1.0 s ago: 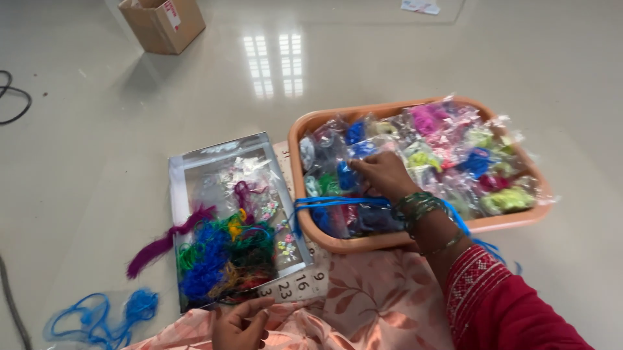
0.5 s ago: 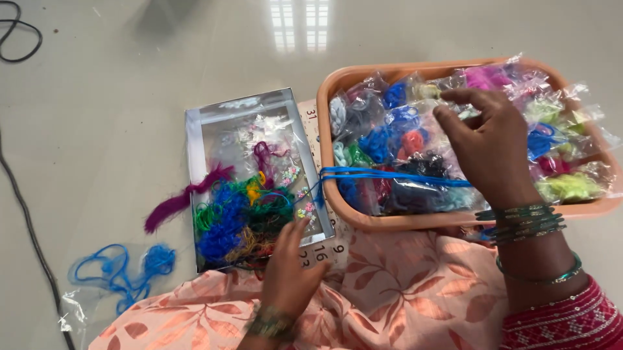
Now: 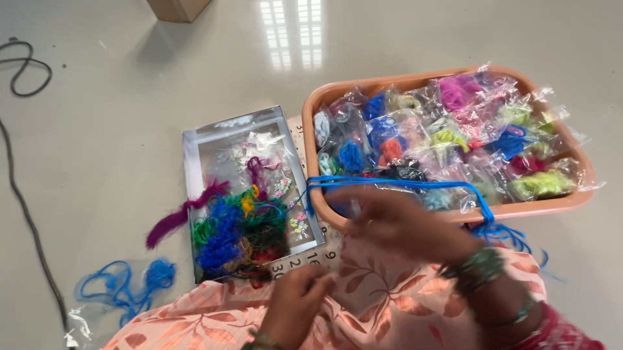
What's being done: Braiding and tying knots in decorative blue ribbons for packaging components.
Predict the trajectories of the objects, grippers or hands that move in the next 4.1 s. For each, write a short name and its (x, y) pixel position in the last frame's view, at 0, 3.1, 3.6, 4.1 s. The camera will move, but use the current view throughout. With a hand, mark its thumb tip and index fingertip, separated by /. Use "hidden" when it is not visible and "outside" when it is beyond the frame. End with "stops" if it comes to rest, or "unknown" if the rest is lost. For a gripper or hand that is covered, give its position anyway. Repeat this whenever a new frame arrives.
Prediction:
bundle of long blue threads: (414, 184) (414, 184) (425, 180) (426, 171)
right hand: (360, 228)/(338, 201) (453, 76)/(459, 76) (445, 191)/(441, 170) (442, 164)/(442, 166)

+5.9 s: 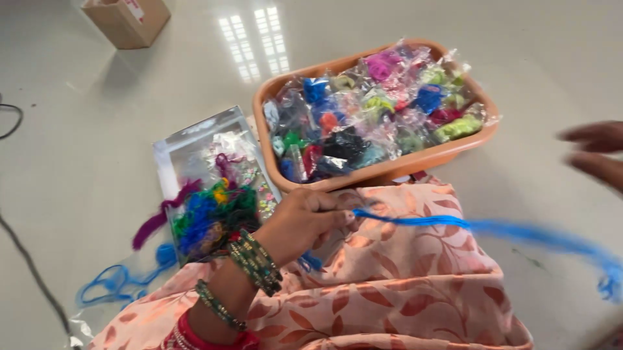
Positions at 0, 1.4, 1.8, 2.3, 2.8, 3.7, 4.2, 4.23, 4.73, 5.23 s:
bundle of long blue threads: (433, 222) hidden (345, 196) (376, 195) (424, 225) (352, 196) (375, 196) (372, 197) (396, 198) (385, 192)
left hand: (351, 214)/(355, 225) (143, 259)/(141, 250) (338, 221)/(340, 121) (309, 192)/(320, 214) (301, 223)/(308, 244) (258, 256)/(274, 250) (234, 258)/(246, 274) (235, 257)/(246, 272) (370, 236)/(357, 157) (349, 190)/(361, 216)

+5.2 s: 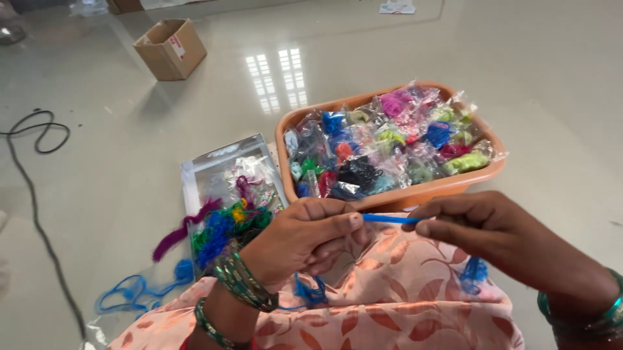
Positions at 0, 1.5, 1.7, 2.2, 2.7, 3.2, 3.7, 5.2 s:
bundle of long blue threads: (385, 220) (383, 277) (324, 280) (299, 273) (304, 319) (307, 304) (336, 323) (343, 349)
left hand: (352, 214)/(362, 239) (272, 271)/(280, 289) (264, 277)/(272, 294) (245, 297)/(254, 311) (279, 319)/(303, 340) (285, 301)/(306, 309) (320, 322)/(336, 337) outside
right hand: (432, 227)/(418, 231) (470, 231)/(469, 203) (324, 304)/(311, 269) (347, 274)/(339, 262) (340, 283)/(322, 272) (344, 309)/(331, 281) (347, 331)/(351, 319) (358, 346)/(353, 349)

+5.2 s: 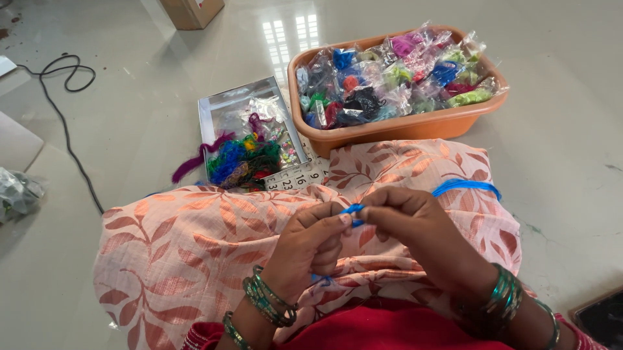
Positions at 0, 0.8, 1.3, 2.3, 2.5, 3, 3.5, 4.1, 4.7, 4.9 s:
bundle of long blue threads: (355, 212) (420, 219) (433, 259) (388, 230) (399, 229) (417, 225) (407, 214) (357, 214) (385, 205) (380, 223)
left hand: (339, 217)/(342, 228) (321, 205)/(325, 217) (358, 222)/(363, 234) (364, 234)/(368, 199) (393, 241)/(401, 217) (356, 220)/(361, 222) (314, 199)/(319, 203) (269, 192)/(273, 199) (269, 194)/(276, 200) (276, 202)/(279, 204)
right hand: (370, 213)/(365, 219) (510, 224)/(506, 214) (444, 231)/(423, 198) (405, 235)/(400, 234) (400, 235)/(390, 229) (503, 242)/(483, 238) (508, 227)/(506, 199) (464, 238)/(449, 229) (516, 214)/(501, 216) (509, 218)/(499, 214)

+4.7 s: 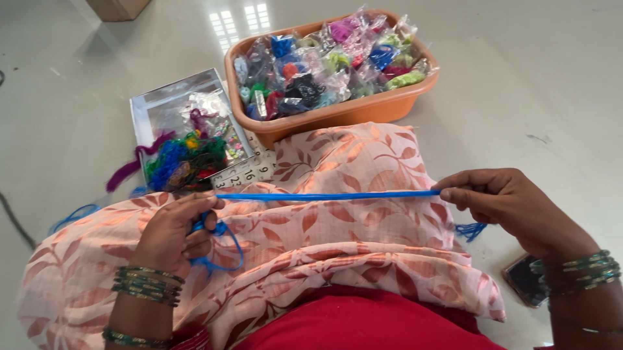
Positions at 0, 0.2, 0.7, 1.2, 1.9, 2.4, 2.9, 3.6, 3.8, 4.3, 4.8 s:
bundle of long blue threads: (326, 196) (324, 215) (319, 222) (344, 230) (323, 200) (336, 236) (329, 220) (332, 213) (342, 223) (343, 218) (330, 224)
left hand: (207, 199)/(215, 204) (218, 206)/(222, 208) (228, 206)/(212, 183) (350, 269)/(368, 227) (284, 199)/(299, 216) (324, 219)/(340, 238) (317, 212)/(341, 226) (339, 221)/(339, 223) (341, 219)/(339, 204) (333, 216)/(338, 213) (315, 209)/(322, 216)
right hand: (445, 190)/(434, 193) (439, 195)/(433, 191) (414, 199)/(412, 191) (362, 216)/(349, 203) (393, 226)/(382, 215) (360, 208)/(345, 200) (346, 234)/(324, 220) (354, 224)/(344, 234) (360, 220)/(358, 232) (364, 204)/(358, 219) (355, 216)/(345, 188)

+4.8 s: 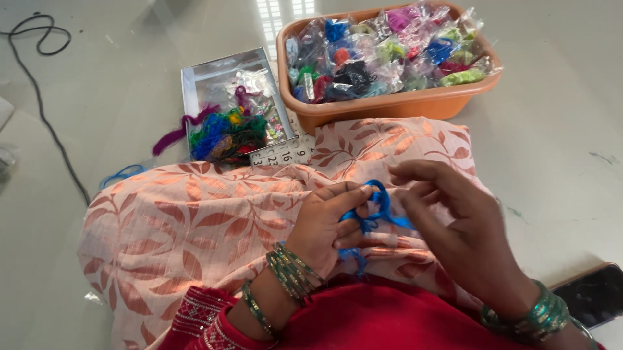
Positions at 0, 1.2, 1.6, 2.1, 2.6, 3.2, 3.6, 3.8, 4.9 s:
bundle of long blue threads: (375, 207) (370, 169) (378, 156) (408, 176) (388, 185) (394, 191) (371, 184) (370, 186) (356, 179)
left hand: (362, 190)/(368, 198) (361, 158)/(367, 162) (356, 153)/(361, 155) (377, 174)/(384, 177) (381, 180)/(385, 183) (327, 168)/(320, 150) (282, 210)/(278, 215) (267, 211)/(264, 218) (349, 168)/(352, 190)
right hand: (405, 201)/(399, 172) (397, 178)/(392, 161) (447, 157)/(444, 143) (490, 166)/(488, 162) (420, 213)/(412, 182) (473, 155)/(460, 157) (493, 145)/(484, 145) (483, 158)/(488, 166) (382, 167)/(354, 175)

